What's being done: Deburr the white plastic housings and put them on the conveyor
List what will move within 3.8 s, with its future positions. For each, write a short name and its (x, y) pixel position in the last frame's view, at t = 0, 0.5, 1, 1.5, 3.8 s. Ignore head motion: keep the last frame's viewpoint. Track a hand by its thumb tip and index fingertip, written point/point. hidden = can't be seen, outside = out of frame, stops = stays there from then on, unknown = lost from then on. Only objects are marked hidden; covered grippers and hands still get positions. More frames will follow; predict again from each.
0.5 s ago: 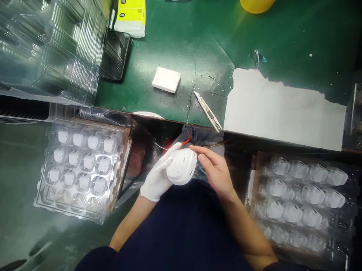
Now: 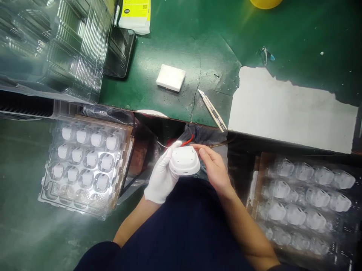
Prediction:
white plastic housing: (185, 160) (182, 161) (177, 166) (175, 159) (72, 212)
orange air blow gun: (181, 144) (181, 144) (181, 144) (181, 144) (174, 152)
left hand: (172, 147)/(178, 142) (174, 149)/(176, 142) (176, 159)/(174, 140) (180, 170)/(177, 153) (102, 191)/(103, 188)
right hand: (198, 147)/(188, 145) (194, 147)/(184, 148) (187, 155)/(181, 151) (186, 165)/(189, 144) (172, 153)/(176, 147)

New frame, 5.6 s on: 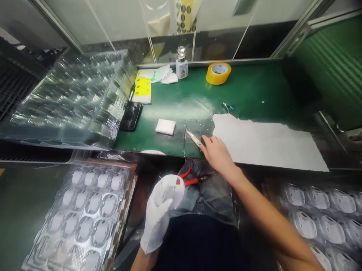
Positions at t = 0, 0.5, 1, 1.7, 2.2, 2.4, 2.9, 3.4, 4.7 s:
white plastic housing: (170, 192) (173, 188) (173, 186) (172, 187) (173, 186) (173, 187) (180, 190) (168, 185) (166, 188)
utility knife: (197, 142) (200, 162) (187, 203) (186, 205) (187, 204) (203, 181) (193, 184) (189, 196) (187, 196)
left hand: (171, 196)/(167, 179) (174, 191)/(170, 175) (177, 192)/(170, 174) (175, 191)/(168, 175) (176, 190)/(170, 174) (176, 191)/(169, 173) (191, 201)/(175, 175) (166, 184)/(168, 173) (161, 183)/(167, 176)
right hand: (199, 142)/(197, 138) (200, 168)/(194, 158) (191, 207)/(180, 195) (192, 210)/(178, 197) (192, 207)/(181, 195) (195, 190)/(192, 183) (180, 191)/(188, 187) (190, 200)/(183, 194) (188, 200)/(184, 202)

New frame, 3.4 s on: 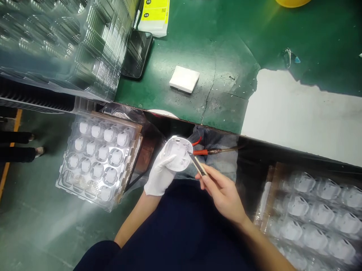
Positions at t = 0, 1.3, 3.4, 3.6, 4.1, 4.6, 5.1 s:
white plastic housing: (178, 154) (176, 156) hidden (149, 151) (150, 149) (161, 149) (164, 151)
utility knife: (200, 167) (197, 168) (250, 117) (243, 101) (256, 103) stops
orange air blow gun: (197, 151) (197, 151) (197, 151) (197, 151) (185, 155) (208, 163) (214, 173)
right hand: (203, 174)/(194, 165) (200, 173)/(194, 173) (241, 120)/(241, 114) (242, 107)/(243, 98) (201, 152)/(195, 150) (220, 168)/(222, 172) (230, 170)/(226, 175)

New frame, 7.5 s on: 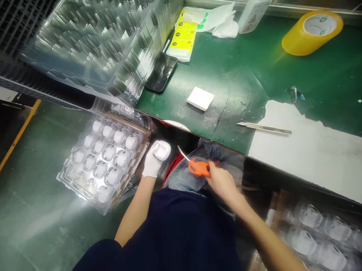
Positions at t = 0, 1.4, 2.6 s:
white plastic housing: (162, 151) (206, 173) (200, 179)
orange air blow gun: (200, 168) (212, 160) (212, 160)
left hand: (160, 142)/(160, 141) (188, 155)/(196, 151) (211, 182)/(202, 163)
right hand: (210, 173)/(209, 163) (213, 172)/(207, 163) (210, 175)/(197, 173)

